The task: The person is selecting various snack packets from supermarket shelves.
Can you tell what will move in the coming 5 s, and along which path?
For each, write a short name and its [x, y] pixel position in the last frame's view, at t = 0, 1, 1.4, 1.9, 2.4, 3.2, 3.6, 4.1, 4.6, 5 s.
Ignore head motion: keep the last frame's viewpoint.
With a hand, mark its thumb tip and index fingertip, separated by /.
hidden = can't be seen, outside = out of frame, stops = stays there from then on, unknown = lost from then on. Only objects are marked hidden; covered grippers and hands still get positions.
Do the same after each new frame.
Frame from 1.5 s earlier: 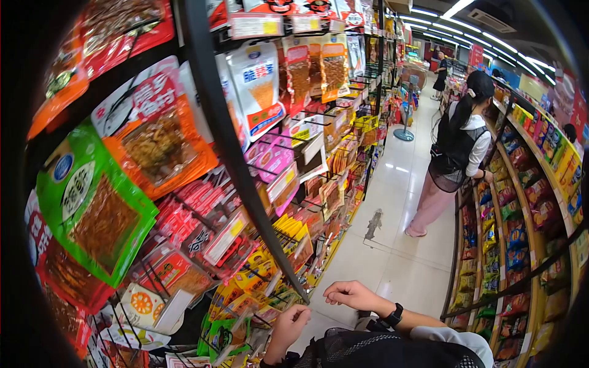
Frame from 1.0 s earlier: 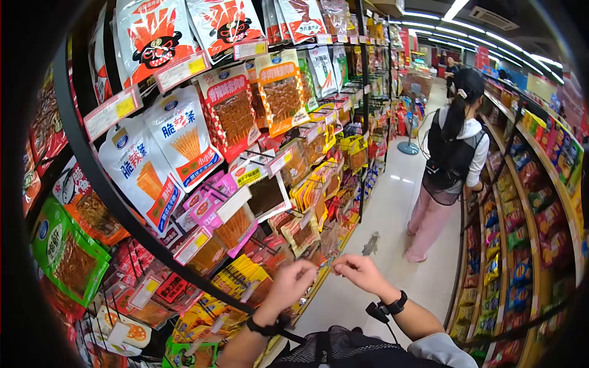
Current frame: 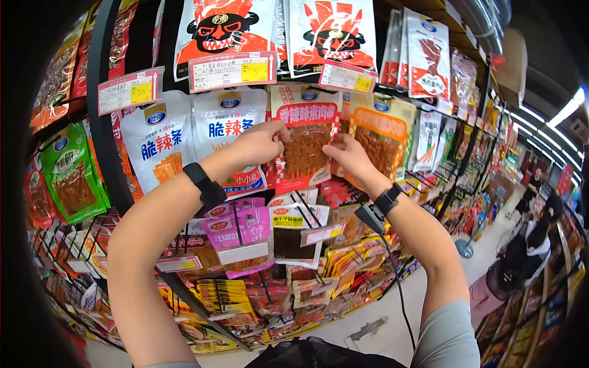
red and cream vegetarian skewer packet: [306, 140] [348, 215] [285, 278] outside hidden hidden hidden hidden hidden hidden
left hand: [282, 148]/[283, 139] [343, 239]/[342, 238] [276, 332]/[248, 322] unknown
right hand: [325, 148]/[329, 139] [395, 212]/[376, 197] [334, 295]/[313, 276] outside unknown

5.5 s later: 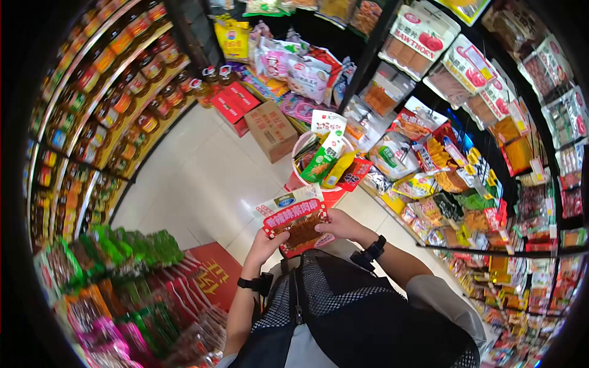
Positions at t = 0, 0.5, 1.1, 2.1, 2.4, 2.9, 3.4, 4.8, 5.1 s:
red and cream vegetarian skewer packet: [296, 221] [313, 166] [327, 164] stops
yellow beef snack packet: hidden hidden hidden hidden hidden hidden hidden [388, 203] [397, 262]
left hand: [287, 234]/[287, 222] [311, 162]/[311, 164] [331, 161]/[330, 159] [307, 135]/[310, 132] [301, 135]/[304, 133] [294, 137]/[298, 137] [297, 143]/[297, 143] [334, 210]/[370, 207] [369, 241]/[390, 242]
right hand: [317, 229]/[309, 218] [330, 166]/[331, 160] [354, 184]/[358, 186] [308, 155]/[311, 156] [300, 159]/[304, 161] [297, 161]/[303, 163] [308, 144]/[314, 143] [372, 205]/[380, 205] [392, 273]/[395, 263]

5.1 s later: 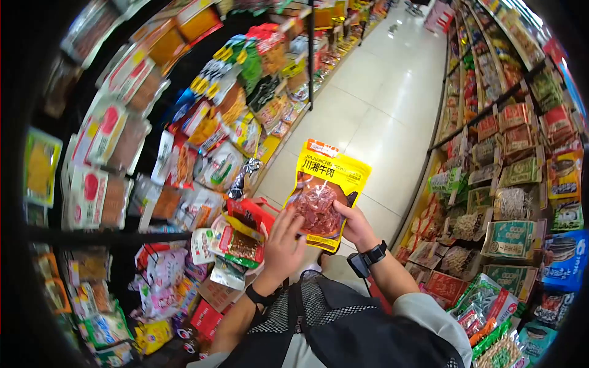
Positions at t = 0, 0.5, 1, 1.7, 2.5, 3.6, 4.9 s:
yellow beef snack packet: [323, 196] [385, 168] [398, 96] [403, 35] [421, 16] outside outside
left hand: [303, 238]/[301, 217] [377, 184]/[370, 166] [396, 91]/[395, 91] [400, 31]/[400, 34] [418, 12]/[419, 15] outside outside
right hand: [336, 202]/[326, 191] [402, 171]/[389, 160] [409, 99]/[401, 102] [411, 36]/[406, 39] [425, 18]/[423, 21] outside outside

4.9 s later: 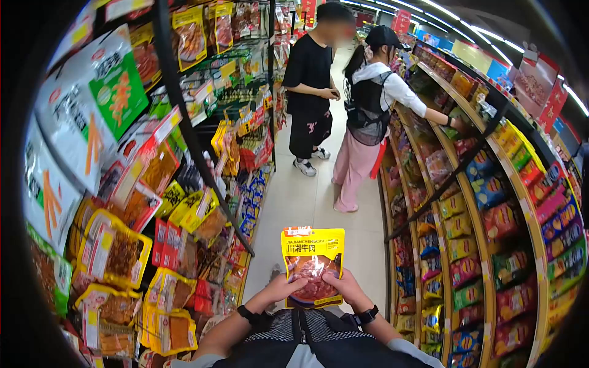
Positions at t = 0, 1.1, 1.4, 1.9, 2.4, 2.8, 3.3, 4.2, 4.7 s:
yellow beef snack packet: [313, 267] [276, 117] [264, 105] [241, 69] [232, 63] [229, 63] [241, 45] [233, 29] [208, 34]
left hand: [306, 281]/[309, 274] [277, 120]/[273, 117] [266, 111]/[258, 106] [255, 58]/[245, 64] [239, 53]/[231, 61] [237, 57]/[231, 62] [252, 73]/[248, 74] [243, 91]/[243, 91] [252, 80]/[251, 82]
right hand: [325, 276]/[321, 268] [291, 108]/[287, 107] [278, 91]/[271, 93] [256, 52]/[248, 57] [249, 41]/[241, 46] [247, 41]/[237, 46] [259, 28]/[249, 31] [247, 15]/[242, 18] [222, 22]/[219, 27]

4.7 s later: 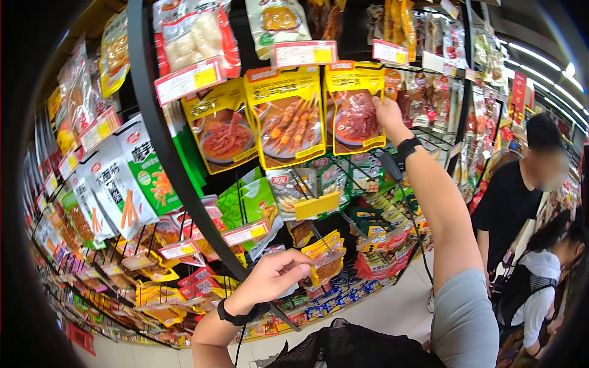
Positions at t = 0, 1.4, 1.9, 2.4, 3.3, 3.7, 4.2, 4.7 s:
yellow lamb skewer snack packet: [287, 117] [335, 136] [324, 185] [219, 337] outside hidden hidden hidden
left hand: [305, 269]/[310, 266] [305, 140]/[308, 131] [309, 215]/[305, 195] [226, 358]/[227, 343] outside unknown
right hand: [373, 97]/[372, 103] [363, 114]/[345, 102] [358, 171]/[339, 157] [254, 344]/[244, 334] outside [99, 363]/[102, 367] unknown

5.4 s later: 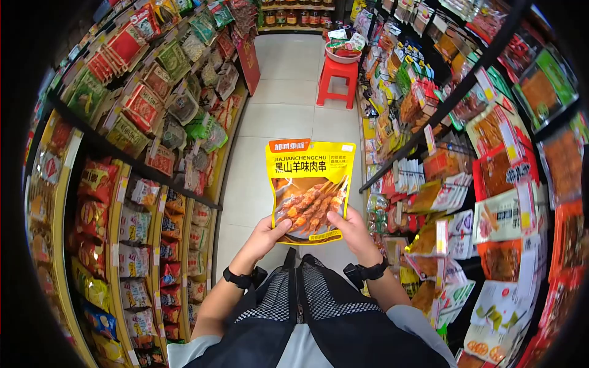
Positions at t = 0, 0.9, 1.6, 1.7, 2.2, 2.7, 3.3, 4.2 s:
yellow lamb skewer snack packet: [309, 192] [312, 12] outside outside outside outside [350, 10] [354, 6]
left hand: [290, 220]/[298, 214] [306, 52]/[308, 56] [308, 17]/[306, 20] [313, 14]/[312, 17] [320, 15]/[323, 19] [333, 21]/[337, 24] [341, 28]/[341, 30] [336, 28]/[337, 28]
right hand: [330, 213]/[324, 206] [325, 54]/[322, 57] [321, 18]/[320, 21] [324, 19]/[322, 21] [322, 22]/[323, 24] [333, 29]/[333, 31] [337, 39]/[337, 42] [334, 33]/[335, 37]

